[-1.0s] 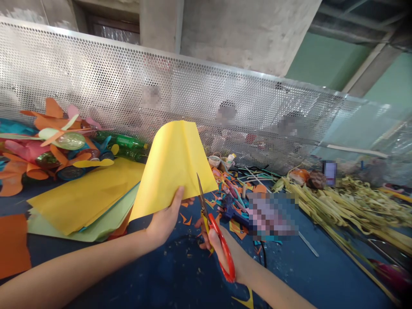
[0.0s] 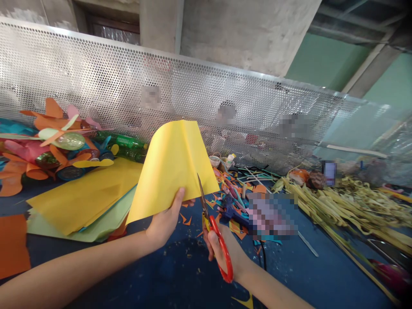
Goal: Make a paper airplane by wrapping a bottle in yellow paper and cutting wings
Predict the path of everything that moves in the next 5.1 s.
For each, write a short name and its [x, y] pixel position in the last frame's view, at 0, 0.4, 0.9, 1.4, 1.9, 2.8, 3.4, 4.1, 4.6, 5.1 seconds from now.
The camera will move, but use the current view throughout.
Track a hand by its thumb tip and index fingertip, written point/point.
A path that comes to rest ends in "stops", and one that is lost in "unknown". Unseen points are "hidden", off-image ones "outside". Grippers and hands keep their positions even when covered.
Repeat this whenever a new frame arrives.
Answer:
large yellow paper sheet: [173, 169] [164, 171] [165, 173] [140, 170] [181, 165] [196, 180] [181, 177] [173, 184] [198, 178] [197, 190]
red and yellow handled scissors: [209, 225] [209, 223] [210, 223] [215, 215] [238, 202] [264, 195] [260, 194] [231, 221] [260, 200] [254, 198]
left hand: [184, 190]/[190, 199] [185, 190]/[191, 200] [183, 189]/[189, 198] [175, 180]/[176, 173] [187, 192]/[192, 184] [201, 209]/[204, 203] [201, 210]/[202, 208] unknown
right hand: [207, 229]/[209, 244] [206, 229]/[210, 241] [205, 229]/[209, 240] [222, 217]/[212, 234] [224, 199]/[221, 197] [236, 192]/[242, 187] [236, 195]/[239, 191] [199, 234]/[203, 211] [231, 199]/[234, 195] [227, 198]/[229, 193]

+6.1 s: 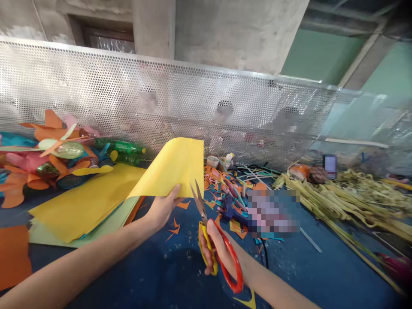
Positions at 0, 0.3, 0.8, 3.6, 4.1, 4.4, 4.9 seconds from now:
large yellow paper sheet: [175, 169] [173, 166] [174, 162] hidden hidden hidden [193, 175]
red and yellow handled scissors: [208, 227] [207, 227] [209, 228] [213, 228] [213, 228] [213, 227] [222, 210]
left hand: [181, 185]/[177, 176] [180, 182]/[175, 172] [178, 179]/[173, 166] unknown
right hand: [205, 219]/[204, 247] [207, 217]/[205, 248] [208, 219]/[207, 250] [207, 226]/[193, 223] [206, 225]/[203, 243] [206, 223]/[203, 244] [217, 209]/[216, 225]

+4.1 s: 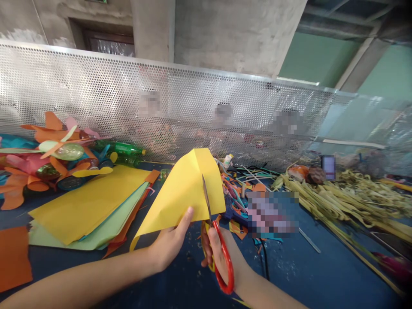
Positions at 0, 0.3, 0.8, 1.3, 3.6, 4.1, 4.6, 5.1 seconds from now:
large yellow paper sheet: hidden hidden [193, 176] [177, 174] [198, 186] [192, 188] [167, 188] [163, 216]
red and yellow handled scissors: [212, 228] [212, 227] [221, 211] [227, 208] [227, 210] [219, 217] [206, 215] [215, 205]
right hand: [205, 225]/[203, 243] [205, 223]/[203, 244] [216, 209]/[215, 226] [230, 207]/[217, 220] [223, 209]/[223, 226] [216, 226]/[202, 228] [210, 244]/[185, 219] [216, 219]/[208, 226]

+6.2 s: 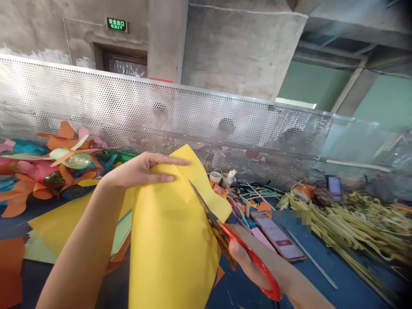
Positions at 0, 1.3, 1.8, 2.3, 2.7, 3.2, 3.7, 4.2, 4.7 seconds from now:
large yellow paper sheet: [173, 236] [176, 237] [178, 234] [175, 241] [169, 243] [167, 245] [168, 245] stops
left hand: [174, 180]/[187, 164] [175, 177]/[187, 163] [175, 175]/[187, 160] [182, 187]/[197, 167] [183, 197]/[201, 168] [182, 204]/[204, 171] [182, 204]/[202, 167] [184, 193]/[202, 165] [184, 189]/[198, 167]
right hand: [228, 242]/[227, 262] [220, 237]/[206, 248] unknown

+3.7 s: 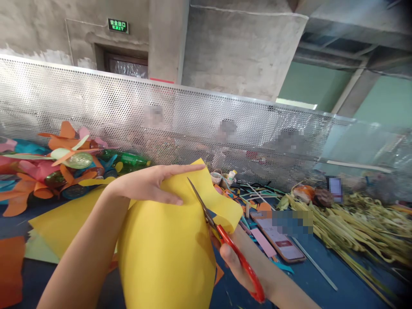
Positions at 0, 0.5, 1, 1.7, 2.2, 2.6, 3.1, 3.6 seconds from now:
left hand: [182, 204]/[202, 167] [184, 193]/[202, 165] [184, 189]/[198, 168] [186, 204]/[207, 177] [188, 205]/[206, 176] [187, 205]/[206, 176] [186, 204]/[205, 175] [187, 205]/[207, 178]
right hand: [218, 248]/[196, 202] [218, 244]/[198, 204] [212, 247]/[192, 210] [210, 252]/[189, 212] [208, 245]/[194, 210] [211, 247]/[195, 207] stops

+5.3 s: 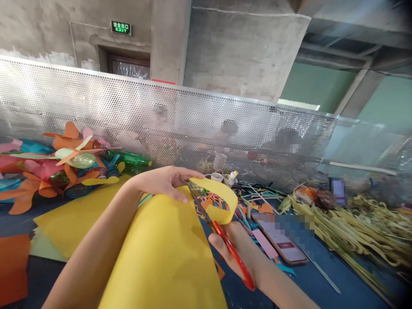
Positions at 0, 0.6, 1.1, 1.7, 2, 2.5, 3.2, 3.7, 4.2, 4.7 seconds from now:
large yellow paper sheet: [164, 253] [158, 253] [165, 253] [175, 252] [177, 254] [157, 253] [129, 238] [135, 239] [133, 239] [138, 251]
red and yellow handled scissors: [214, 226] [217, 246] stops
narrow yellow paper strip: [223, 191] [196, 191] [226, 196] [239, 200] [238, 201] [233, 189] [225, 191] [228, 194] [227, 193] [231, 196]
left hand: [188, 203]/[205, 177] [187, 201]/[201, 186] [190, 194]/[205, 174] [190, 193]/[205, 179] [190, 193]/[205, 180] [186, 193]/[202, 179] [187, 195]/[205, 183] [188, 195]/[206, 182] [190, 194]/[207, 183] [203, 198]/[216, 185]
right hand: [205, 233]/[203, 239] [204, 229]/[209, 206] [230, 198]/[225, 196] [244, 205]/[240, 189] [244, 207]/[239, 198] [239, 192]/[240, 189] [231, 191]/[233, 187] [236, 188]/[237, 186] [243, 188]/[240, 184] [200, 267]/[190, 221]

